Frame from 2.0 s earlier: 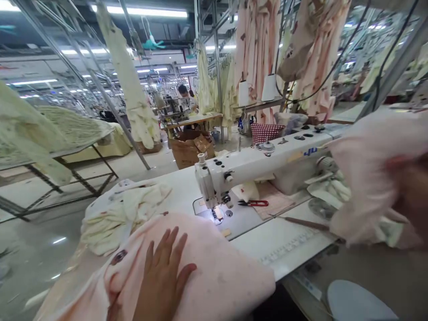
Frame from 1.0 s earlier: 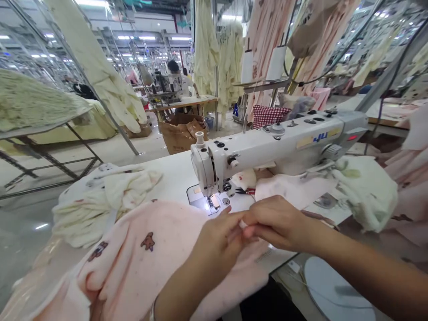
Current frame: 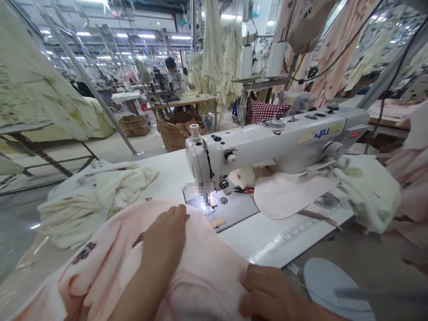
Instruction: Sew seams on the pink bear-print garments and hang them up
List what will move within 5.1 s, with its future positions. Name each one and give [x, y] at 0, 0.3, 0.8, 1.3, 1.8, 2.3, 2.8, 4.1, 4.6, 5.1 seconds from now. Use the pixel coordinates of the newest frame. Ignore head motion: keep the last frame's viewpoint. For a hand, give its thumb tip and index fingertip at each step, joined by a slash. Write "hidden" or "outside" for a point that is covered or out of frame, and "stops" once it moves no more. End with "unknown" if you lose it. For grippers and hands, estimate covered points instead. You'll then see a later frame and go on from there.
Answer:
pink bear-print garment panel: [120, 263] [131, 241] [156, 222] [165, 220] [165, 221] [144, 230] [143, 238] [164, 236] [145, 215] [136, 208]
pale pink pocket piece: [204, 272] [198, 257] [207, 256] [208, 255] [208, 255] [205, 253] [215, 260] [222, 259] [188, 234] [192, 218]
left hand: [183, 220]/[184, 231] [186, 210]/[191, 215] [193, 208]/[193, 214] [195, 208]/[194, 214] [194, 208]/[194, 213] [191, 208]/[192, 214] [202, 229]/[205, 215] [220, 245]/[216, 237] [198, 203]/[197, 195] [189, 194]/[191, 188]
right hand: [248, 317]/outside [244, 284]/[241, 288] [254, 274]/[249, 277] [255, 277]/[249, 272] [259, 272]/[252, 271] [255, 265]/[250, 266] [259, 267]/[254, 271] [266, 272]/[259, 270] [223, 229]/[220, 230] [215, 218]/[217, 221]

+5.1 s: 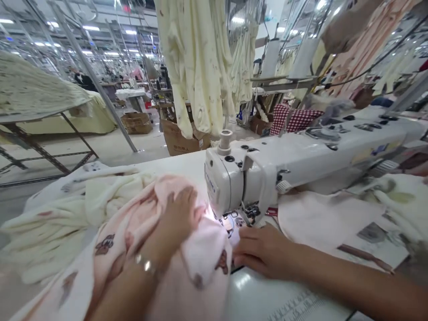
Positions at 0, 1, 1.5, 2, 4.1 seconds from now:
pink bear-print garment panel: [130, 245] outside [284, 307] hidden [165, 282]
pale pink pocket piece: [204, 250] outside outside outside hidden
right hand: [239, 260]/[237, 258] [296, 304]/[290, 315] outside outside/[338, 320] outside

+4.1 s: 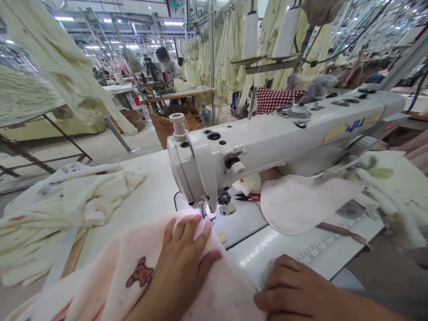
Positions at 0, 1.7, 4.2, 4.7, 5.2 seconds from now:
pink bear-print garment panel: [140, 272] [105, 317] outside outside outside
left hand: [212, 245]/[210, 223] [204, 257]/[204, 246] outside [165, 232]/[174, 237] [178, 234]/[184, 241]

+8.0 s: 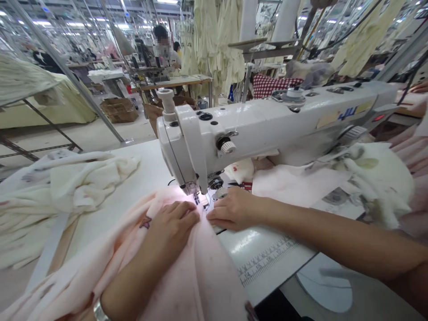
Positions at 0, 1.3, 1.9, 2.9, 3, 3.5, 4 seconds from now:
pink bear-print garment panel: [140, 259] [110, 224] [110, 231] [117, 219] [122, 214] [126, 212] [123, 208]
left hand: [192, 220]/[199, 221] [178, 196]/[182, 194] [190, 236]/[191, 245] [194, 214]/[195, 211] [195, 216]/[200, 221] [197, 217]/[201, 222] [169, 208]/[178, 215]
right hand: [211, 221]/[210, 219] [212, 213]/[205, 212] [205, 237]/[204, 232] [206, 220]/[205, 221] [206, 222]/[204, 222] [209, 205]/[216, 207] [212, 199]/[216, 197]

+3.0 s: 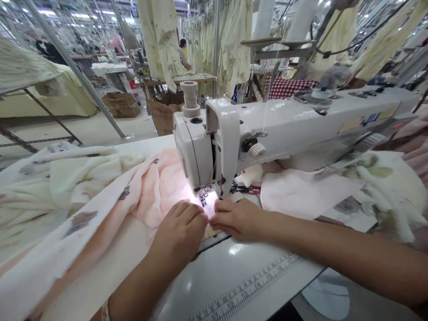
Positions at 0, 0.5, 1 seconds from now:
left hand: [204, 219]/[208, 225] [205, 221]/[208, 225] [176, 210]/[184, 217]
right hand: [215, 226]/[212, 226] [218, 208]/[225, 210] [219, 202]/[224, 200]

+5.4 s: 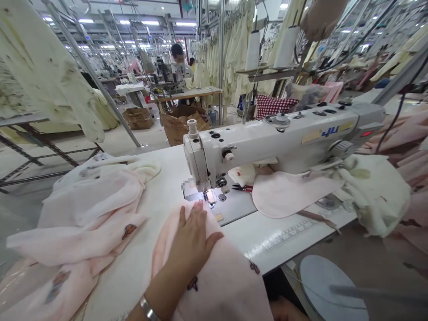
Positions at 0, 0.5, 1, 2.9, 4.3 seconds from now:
pink bear-print garment panel: [214, 272] [207, 255] [202, 287] [187, 249] [182, 245]
pale pink pocket piece: [291, 193] [291, 193] [275, 192] [207, 258] [216, 256]
left hand: [219, 234]/[206, 218] [192, 241]/[185, 220] [212, 232]/[209, 212] [204, 203]/[205, 210] [211, 218]/[210, 202]

